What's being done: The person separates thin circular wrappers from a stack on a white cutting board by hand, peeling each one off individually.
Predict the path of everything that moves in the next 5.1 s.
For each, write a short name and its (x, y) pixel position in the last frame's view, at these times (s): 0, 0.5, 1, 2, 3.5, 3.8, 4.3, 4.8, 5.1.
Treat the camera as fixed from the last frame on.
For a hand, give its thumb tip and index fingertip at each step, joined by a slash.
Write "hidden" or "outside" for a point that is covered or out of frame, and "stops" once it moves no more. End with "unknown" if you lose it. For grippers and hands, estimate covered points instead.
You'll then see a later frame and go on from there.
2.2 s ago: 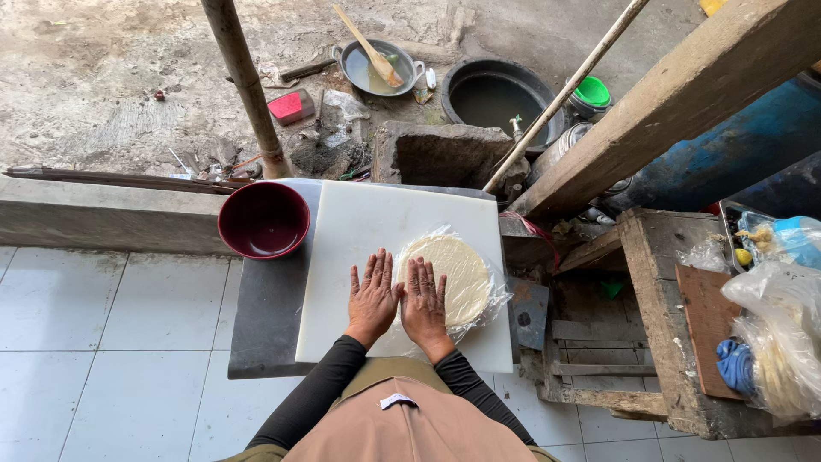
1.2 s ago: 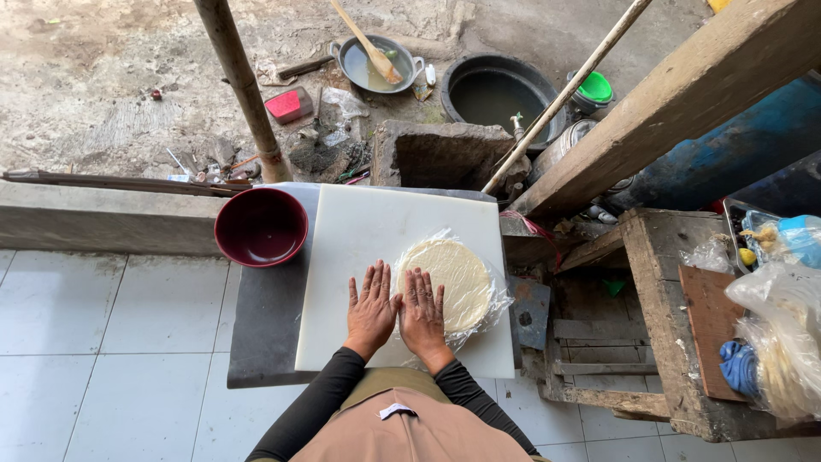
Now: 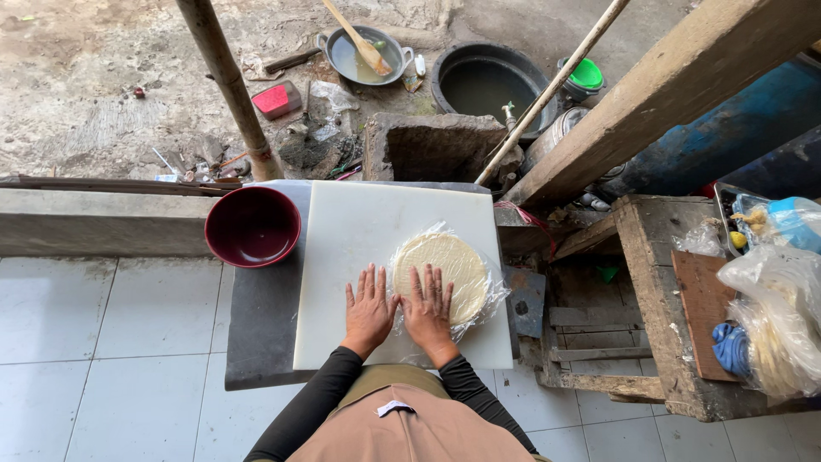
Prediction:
dark red bowl: (253, 227) (253, 227) (253, 227) (251, 243) (658, 327) (724, 312) (738, 302) stops
white cutting board: (402, 273) (402, 273) (402, 273) (402, 273) (402, 273) (402, 273) (402, 273) (402, 273) (386, 287)
stack of round wrappers: (440, 278) (434, 279) (424, 291) (406, 304) stops
clear plastic bag: (444, 285) (433, 289) (421, 299) (396, 314) stops
left hand: (396, 296)/(379, 268) (392, 290)/(378, 273) (383, 292)/(374, 287) (265, 283)/(238, 272) (396, 302)/(375, 281) (391, 304)/(372, 285) (387, 310)/(368, 293) (375, 306)/(356, 304) (305, 329)/(272, 325)
right hand: (402, 299)/(415, 268) (455, 288)/(489, 270) (451, 293)/(460, 285) (445, 296)/(457, 289) (677, 345)/(646, 338) (747, 324)/(710, 322) (727, 294)/(710, 293) (507, 313)/(507, 299) (483, 304)/(495, 286)

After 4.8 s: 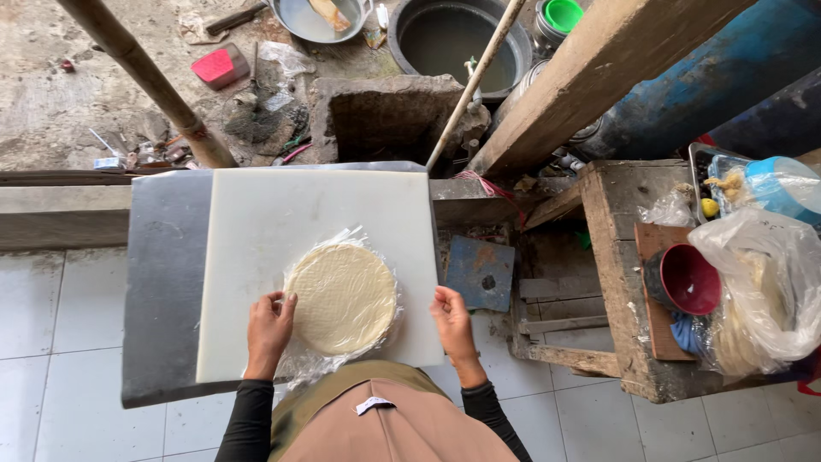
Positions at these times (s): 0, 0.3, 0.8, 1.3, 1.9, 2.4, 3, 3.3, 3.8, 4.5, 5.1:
white cutting board: (319, 269) (306, 276) (305, 265) (303, 275) (298, 273) (281, 298) stops
stack of round wrappers: (341, 299) (341, 299) (341, 299) (341, 299) (341, 299) (330, 293) (335, 295) (284, 296) (196, 335) (59, 393) (184, 347)
plastic-wrapped pack of round wrappers: hidden hidden hidden hidden hidden hidden hidden (314, 333) (278, 331) (183, 364) (105, 412)
clear plastic bag: (335, 309) (335, 309) (335, 309) (335, 309) (335, 309) (329, 304) (335, 304) (289, 308) (201, 346) (75, 404) (192, 358)
left hand: (291, 297)/(275, 294) (215, 322)/(180, 318) (230, 308)/(190, 302) (232, 317)/(192, 307) (216, 326)/(189, 312) (271, 332)/(252, 315) (287, 320)/(271, 316) (235, 315)/(230, 314) (149, 374)/(145, 369) outside/(18, 443) (126, 399)/(124, 390)
right hand: (432, 305)/(435, 289) (416, 292)/(429, 274) (411, 284)/(426, 265) (413, 293)/(427, 274) (424, 288)/(433, 275) (365, 309)/(377, 289) (374, 293)/(377, 285) (363, 295)/(367, 285) (343, 302)/(367, 273) (258, 320)/(265, 307) (252, 305)/(266, 289)

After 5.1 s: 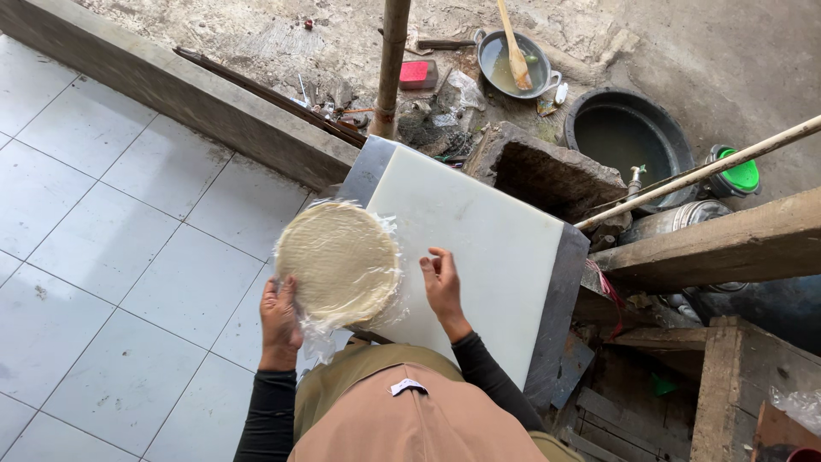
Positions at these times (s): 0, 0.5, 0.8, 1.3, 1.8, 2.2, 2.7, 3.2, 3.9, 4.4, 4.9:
stack of round wrappers: (337, 263) (382, 256) (379, 257) (380, 263) (388, 267) (388, 267) (390, 273) (406, 282) (419, 322) (458, 311) (433, 323)
clear plastic bag: (333, 276) (380, 275) (378, 274) (380, 274) (386, 280) (386, 283) (390, 283) (421, 298) (447, 347) (473, 339) (458, 337)
left hand: (291, 280)/(289, 272) (344, 276)/(350, 269) (370, 305)/(361, 272) (377, 306)/(365, 292) (355, 315)/(355, 305) (349, 313)/(356, 312) (352, 305)/(359, 299) (412, 317)/(417, 318) (455, 361)/(457, 372) (429, 328)/(437, 326) (391, 269)/(401, 264)
right hand: (421, 257)/(428, 250) (371, 337)/(375, 293) (391, 298)/(391, 291) (387, 295)/(390, 292) (414, 269)/(415, 264) (405, 287)/(407, 281) (375, 333)/(369, 323) (414, 327)/(402, 298) (428, 362)/(435, 340) (470, 353)/(488, 320) (467, 335)/(468, 313)

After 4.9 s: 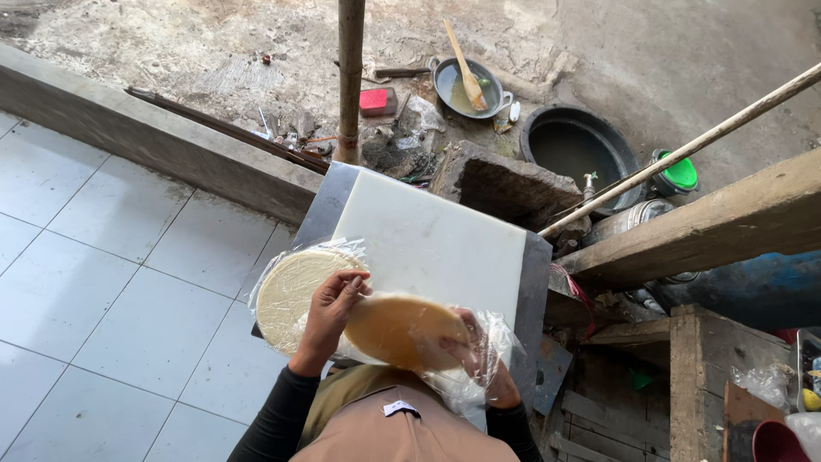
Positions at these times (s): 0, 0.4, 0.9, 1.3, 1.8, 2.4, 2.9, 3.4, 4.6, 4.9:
stack of round wrappers: (405, 332) (404, 322) (383, 320) (382, 317) (377, 320) (378, 292) (374, 310) (371, 303) (481, 276) (480, 250)
clear plastic bag: (430, 343) (425, 333) (408, 326) (408, 319) (399, 315) (383, 284) (360, 287) (360, 284) (324, 287) (314, 288)
left hand: (358, 283)/(368, 278) (353, 287)/(363, 285) (339, 276)/(346, 278) (344, 283)/(347, 287) (364, 286)/(364, 290) (401, 298)/(399, 307) (334, 259)/(334, 274) (322, 252)/(325, 266) (264, 270)/(247, 269) (353, 291)/(346, 267)
right hand: (440, 341)/(441, 320) (440, 332)/(442, 305) (417, 327)/(411, 308) (416, 330)/(415, 299) (405, 338)/(397, 310) (405, 306)/(407, 289) (395, 335)/(386, 312) (399, 336)/(392, 323) (512, 285)/(516, 279) (503, 271)/(508, 263)

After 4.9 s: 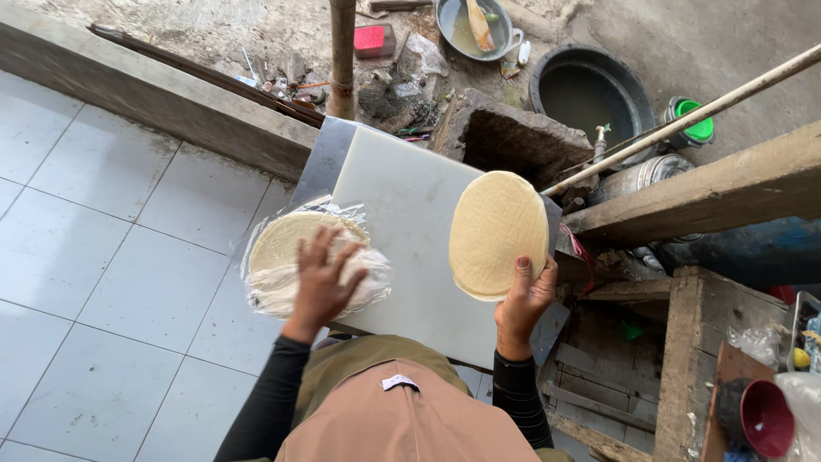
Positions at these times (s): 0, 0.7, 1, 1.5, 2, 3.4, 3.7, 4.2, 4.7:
stack of round wrappers: (499, 236) (415, 246) (393, 247) (394, 248) (400, 245) (405, 242) (403, 244) stops
left hand: (363, 274)/(355, 248) (415, 287)/(412, 256) (393, 283)/(391, 255) (394, 284)/(393, 255) (406, 292)/(400, 255) (404, 290)/(407, 262) (405, 289)/(408, 262) (407, 290)/(403, 260) (404, 288)/(401, 263)
right hand: (523, 260)/(529, 251) (423, 280)/(431, 258) (403, 296)/(405, 264) (402, 297)/(404, 265) (408, 304)/(411, 267) (410, 298)/(412, 285) (416, 294)/(413, 286) (421, 287)/(419, 287) (409, 295)/(413, 284)

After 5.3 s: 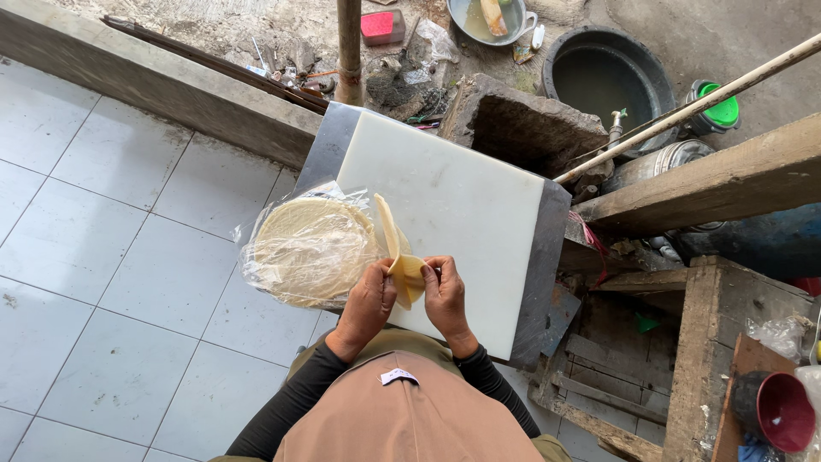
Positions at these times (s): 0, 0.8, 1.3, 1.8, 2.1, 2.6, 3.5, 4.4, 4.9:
right hand: (425, 265)/(426, 266) (411, 276)/(406, 273) (411, 278)/(406, 276) (410, 280)/(406, 275) (409, 283)/(406, 279) (412, 278)/(409, 278) (410, 282)/(406, 279) (408, 284)/(405, 283) (406, 288)/(404, 286)

